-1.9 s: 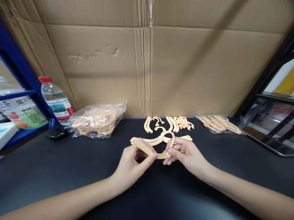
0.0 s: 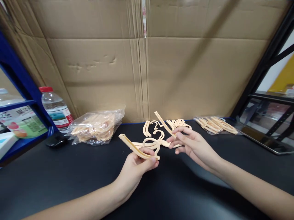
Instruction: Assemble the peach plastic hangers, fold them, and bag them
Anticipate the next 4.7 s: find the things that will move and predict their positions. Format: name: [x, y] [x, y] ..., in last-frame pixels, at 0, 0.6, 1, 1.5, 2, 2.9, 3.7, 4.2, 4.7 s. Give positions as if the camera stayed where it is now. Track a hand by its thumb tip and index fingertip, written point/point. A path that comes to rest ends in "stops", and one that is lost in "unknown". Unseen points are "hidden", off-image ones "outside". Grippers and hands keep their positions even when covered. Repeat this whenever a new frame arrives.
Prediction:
peach hanger arm: [137, 152] [138, 153] [140, 155] [140, 155] [139, 152] [145, 151] stops
peach hanger hook: [155, 143] [157, 148] [158, 153] [161, 151] [162, 143] [165, 134] stops
peach hanger arm: [166, 126] [176, 137] [173, 144] [170, 152] [172, 144] [178, 152] [176, 148] stops
left hand: [160, 157]/[155, 156] [161, 163]/[156, 160] [163, 167]/[159, 164] [164, 167]/[159, 168] [161, 161]/[157, 159] [138, 149]/[138, 146] [136, 148]/[139, 147] stops
right hand: [176, 134]/[173, 133] [166, 151]/[165, 149] [164, 162]/[163, 159] [164, 167]/[163, 166] [160, 162]/[162, 158] [191, 148]/[189, 148] [189, 144]/[187, 142] [187, 146]/[184, 139] [186, 146]/[183, 141]

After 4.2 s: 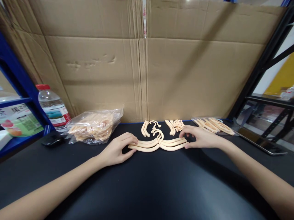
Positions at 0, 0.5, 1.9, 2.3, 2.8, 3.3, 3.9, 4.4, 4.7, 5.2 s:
left hand: [135, 149]/[139, 146] [135, 148]/[139, 146] [133, 143]/[136, 144] stops
right hand: [185, 146]/[182, 139] [184, 146]/[181, 141] [190, 131]/[184, 133] [191, 132]/[186, 133] [189, 130]/[185, 132] [189, 130]/[185, 131] [190, 130]/[186, 133] [188, 128]/[191, 134] stops

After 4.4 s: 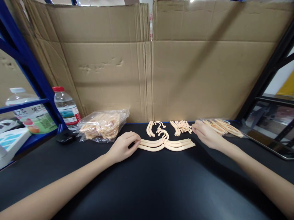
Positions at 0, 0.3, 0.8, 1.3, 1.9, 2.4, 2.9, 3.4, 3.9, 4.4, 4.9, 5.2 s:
peach hanger arm: [148, 129] [148, 129] [148, 129] [148, 129] [148, 129] [148, 129] [146, 129] [141, 124] [151, 149] [152, 151] [151, 153] [149, 150]
peach hanger hook: [161, 122] [161, 122] [161, 122] [161, 122] [161, 122] [161, 122] [159, 123] [166, 111] [182, 133] [176, 139] [174, 138] [174, 138]
left hand: [139, 142]/[141, 143] [139, 142]/[141, 143] [139, 142]/[141, 143] [139, 142]/[141, 144] [139, 142]/[141, 143] [142, 138]/[144, 136] [149, 125]/[147, 122] [145, 123]/[144, 120] [152, 148]/[152, 145] [156, 155]/[151, 149] [158, 157]/[152, 152] [159, 154]/[152, 148]
right hand: [194, 128]/[197, 135] [193, 129]/[197, 135] [192, 129]/[196, 135] [194, 129]/[196, 135] [195, 130]/[196, 135] [190, 124]/[188, 130] [160, 123]/[161, 121] [165, 117]/[166, 116] [172, 146]/[171, 145] [170, 152]/[169, 153] [167, 153]/[170, 153] [167, 151]/[168, 153]

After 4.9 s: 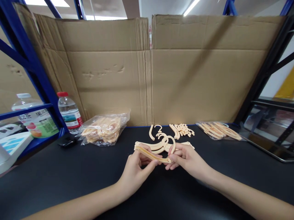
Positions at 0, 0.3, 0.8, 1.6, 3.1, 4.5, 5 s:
peach hanger arm: [151, 156] [149, 153] [151, 152] [148, 150] [145, 153] [149, 148] [151, 156]
peach hanger hook: [173, 141] [172, 141] [166, 146] [166, 144] [157, 153] [168, 132] [168, 142]
peach hanger arm: [175, 131] [175, 131] [175, 131] [174, 129] [172, 142] [181, 147] [180, 154]
left hand: [158, 160]/[152, 155] [158, 157]/[152, 151] [167, 164]/[159, 155] [165, 159]/[162, 159] [164, 163]/[158, 158] [143, 146]/[141, 143] [143, 155]/[143, 155]
right hand: [166, 155]/[170, 156] [166, 154]/[168, 156] [164, 158]/[165, 158] [175, 136]/[172, 138] [165, 157]/[163, 148] [186, 147]/[187, 144] [185, 153]/[186, 153]

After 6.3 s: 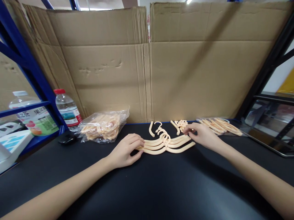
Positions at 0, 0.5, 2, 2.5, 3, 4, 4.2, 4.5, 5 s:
peach hanger arm: [150, 129] [150, 129] [150, 129] [150, 129] [150, 129] [146, 126] [147, 139] [145, 143] [147, 146]
peach hanger hook: [160, 124] [160, 124] [160, 124] [160, 124] [158, 124] [167, 117] [167, 128] [168, 130] [167, 132]
right hand: [192, 133]/[184, 135] [190, 133]/[185, 133] [191, 127]/[185, 128] [160, 124]/[160, 122] [157, 126]/[158, 125] [162, 126]/[165, 125] [163, 139]/[166, 138] [163, 142]/[164, 143] [161, 148]/[166, 146]

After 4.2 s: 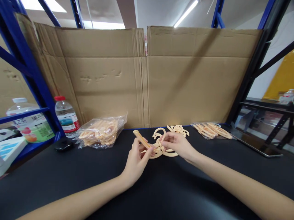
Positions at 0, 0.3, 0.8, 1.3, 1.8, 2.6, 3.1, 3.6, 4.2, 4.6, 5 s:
peach hanger arm: [144, 143] [143, 146] [144, 149] [143, 146] [144, 144] [144, 144] [144, 145] [146, 147] [148, 148] [145, 151] [146, 148]
peach hanger hook: [163, 132] [163, 134] [162, 136] [164, 137] [155, 137] [161, 136] [160, 136] [159, 144] [160, 146] [159, 143] [155, 141]
peach hanger arm: [172, 131] [172, 131] [172, 131] [172, 131] [172, 131] [178, 119] [167, 133] [174, 136] [173, 144] [172, 144] [176, 144]
left hand: [152, 147]/[147, 143] [154, 149]/[149, 146] [156, 153]/[154, 151] [156, 151]/[150, 147] [159, 152]/[154, 149] [160, 152]/[157, 151] [160, 154]/[156, 152] [162, 157]/[155, 151] [163, 160]/[154, 152] [164, 160]/[153, 156] [163, 159]/[154, 153]
right hand: [159, 143]/[162, 142] [159, 146]/[160, 146] [157, 150]/[162, 150] [158, 149]/[164, 151] [164, 137]/[161, 139] [180, 118]/[178, 118] [173, 142]/[173, 141] [170, 149]/[168, 144] [166, 160]/[167, 153] [165, 159]/[168, 154] [170, 150]/[171, 143]

